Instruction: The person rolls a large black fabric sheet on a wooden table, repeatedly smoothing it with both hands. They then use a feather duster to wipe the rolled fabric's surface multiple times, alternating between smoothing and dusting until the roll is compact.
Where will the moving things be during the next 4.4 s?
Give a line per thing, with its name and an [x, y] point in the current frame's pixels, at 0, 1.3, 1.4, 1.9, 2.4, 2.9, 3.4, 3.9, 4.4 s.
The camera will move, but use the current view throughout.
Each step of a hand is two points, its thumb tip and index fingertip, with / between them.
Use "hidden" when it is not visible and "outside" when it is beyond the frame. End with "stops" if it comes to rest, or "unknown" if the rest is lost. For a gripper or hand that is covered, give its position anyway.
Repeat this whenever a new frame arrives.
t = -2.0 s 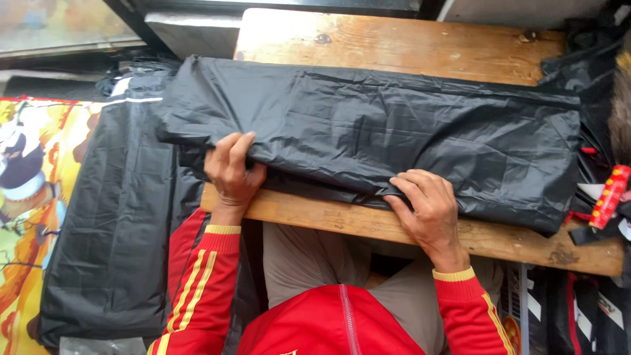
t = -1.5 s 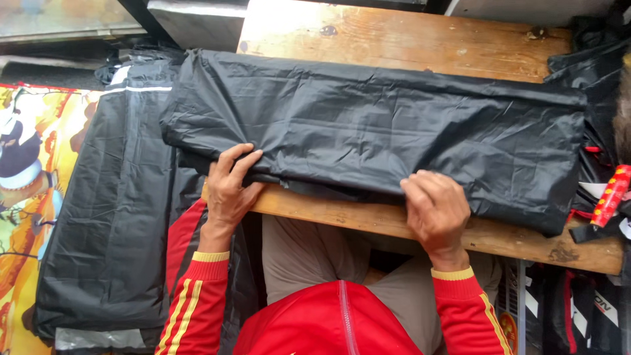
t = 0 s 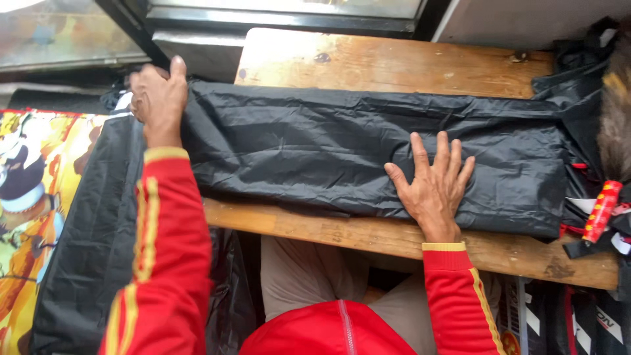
folded black fabric sheet: [367, 156] [359, 153] [360, 153] [356, 151] [372, 152] [356, 150] [356, 149] [355, 151] [349, 150]
left hand: [179, 64]/[173, 82] [322, 140]/[302, 103] [325, 139]/[303, 102] [326, 139]/[305, 103] [265, 105]/[229, 92] [274, 109]/[235, 77] [312, 120]/[287, 92] stops
right hand: [389, 167]/[416, 135] [300, 146]/[323, 108] [319, 141]/[343, 103] [483, 120]/[516, 98] [480, 124]/[514, 101] [478, 123]/[512, 101] [456, 117]/[493, 88] [338, 172]/[364, 137] [484, 178]/[515, 153]

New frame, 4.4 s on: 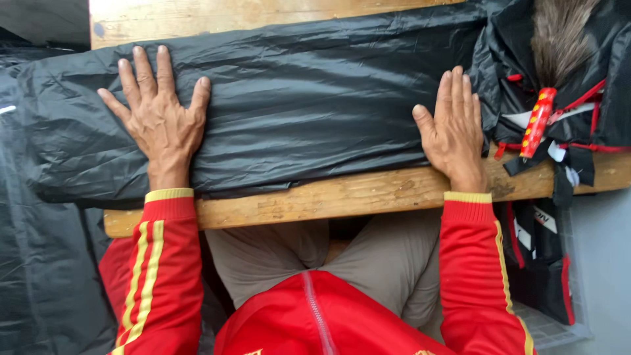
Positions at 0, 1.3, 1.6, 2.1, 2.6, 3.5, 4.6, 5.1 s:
folded black fabric sheet: [261, 110] [275, 106] [283, 112] [284, 105] [303, 102] [302, 103] [281, 108] [275, 114]
left hand: [204, 81]/[161, 48] [203, 81]/[157, 47] [201, 82]/[155, 50] [206, 81]/[162, 48] [149, 79]/[82, 49] [86, 72]/[54, 72] [197, 77]/[160, 44] [207, 94]/[154, 47]
right hand: [418, 111]/[447, 75] [386, 80]/[434, 44] [200, 101]/[220, 37] [367, 45]/[408, 6] [405, 41]/[442, 8] [406, 40]/[443, 7] [406, 38]/[443, 7] [198, 100]/[209, 37]

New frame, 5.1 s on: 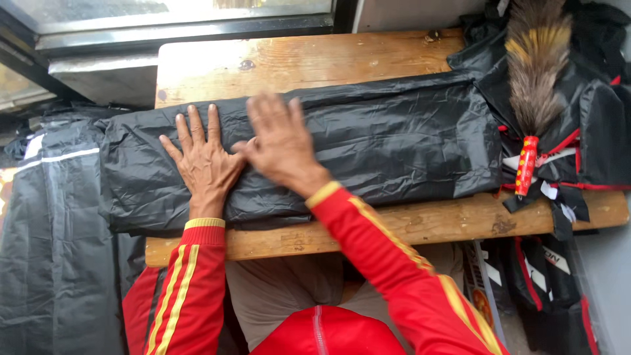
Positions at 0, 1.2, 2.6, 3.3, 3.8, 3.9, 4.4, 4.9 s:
feather duster with red handle: [535, 91] [509, 90] [462, 163] [309, 191] [295, 189] [349, 163] [340, 173] [192, 223]
left hand: [248, 141]/[212, 106] [258, 143]/[208, 107] [265, 144]/[214, 106] [263, 143]/[213, 107] [252, 147]/[213, 106] [264, 142]/[213, 106] [268, 171]/[260, 147] [304, 240]/[308, 209]
right hand: [241, 146]/[255, 100] [504, 150]/[525, 111] [458, 223]/[463, 200] [367, 248]/[356, 213] [348, 249]/[337, 220] [386, 226]/[381, 198] [374, 238]/[373, 205] [274, 263]/[254, 239]

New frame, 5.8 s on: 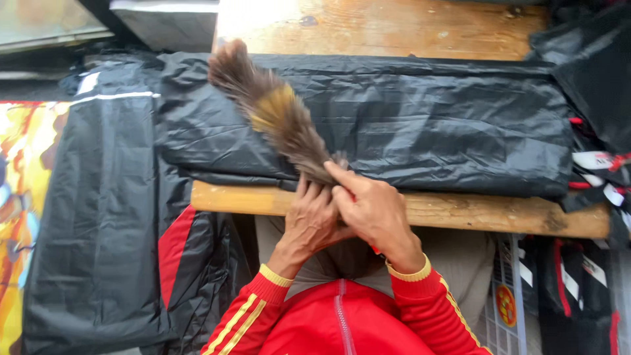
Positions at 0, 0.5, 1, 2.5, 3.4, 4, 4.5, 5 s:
feather duster with red handle: [286, 126] [438, 127] [485, 135] [425, 113] [242, 92] [406, 141] [458, 141] [370, 158]
left hand: [359, 219]/[353, 177] [350, 185]/[355, 168] [353, 176]/[353, 175] [367, 203]/[353, 174] [356, 196]/[343, 192] [349, 185]/[351, 174] [357, 185]/[359, 179] [354, 183]/[352, 172]
right hand: [338, 193]/[326, 169] [433, 210]/[430, 184] [466, 220]/[466, 192] [427, 198]/[422, 171] [301, 145]/[282, 130] [439, 218]/[436, 194] [479, 218]/[476, 200] [415, 234]/[408, 208]

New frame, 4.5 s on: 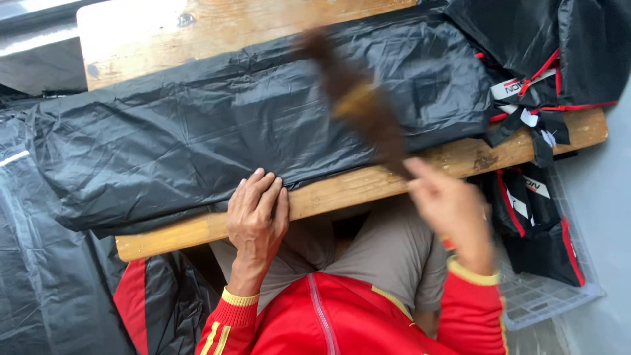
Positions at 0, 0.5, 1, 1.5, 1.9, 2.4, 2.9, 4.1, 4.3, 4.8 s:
folded black fabric sheet: [264, 120] [264, 120] [265, 117] [263, 119] [262, 124] [262, 124] [262, 124] [262, 124] [262, 124] [281, 122]
feather duster with red handle: [367, 118] [283, 161] [292, 144] [283, 152] [429, 104] [452, 112] [229, 151] [570, 6] [548, 37] [548, 37]
left hand: [283, 190]/[282, 184] [279, 189]/[274, 179] [260, 180]/[262, 182] [258, 190]/[257, 188] [292, 213]/[265, 184] [277, 213]/[270, 185] [269, 212]/[271, 201] [277, 214]/[279, 188] [270, 210]/[279, 188] [280, 225]/[277, 190]
right hand: [409, 187]/[403, 168] [354, 221]/[342, 197] [351, 217]/[341, 187] [346, 222]/[334, 192] [422, 185]/[427, 158] [452, 184]/[456, 162] [303, 202]/[288, 181] [544, 62]/[569, 41] [489, 35]/[521, 8] [253, 89]/[274, 46]

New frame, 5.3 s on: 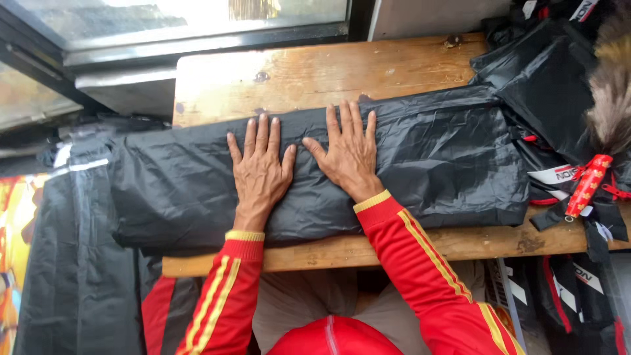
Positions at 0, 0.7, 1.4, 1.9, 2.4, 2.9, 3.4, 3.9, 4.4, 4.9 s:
folded black fabric sheet: [320, 170] [332, 168] [327, 171] [333, 167] [327, 168] [330, 170] [330, 166] [322, 168] [335, 167] [328, 165]
left hand: [294, 142]/[277, 115] [311, 155]/[279, 116] [316, 154]/[283, 114] [300, 153]/[279, 117] [315, 153]/[282, 114] stops
right hand: [303, 138]/[330, 102] [300, 136]/[334, 102] [445, 104]/[477, 79] [265, 153]/[294, 114] [431, 111]/[461, 87] [375, 144]/[408, 105] [379, 188]/[411, 149] [438, 168]/[478, 141] [384, 176]/[415, 137] [447, 157]/[480, 130]

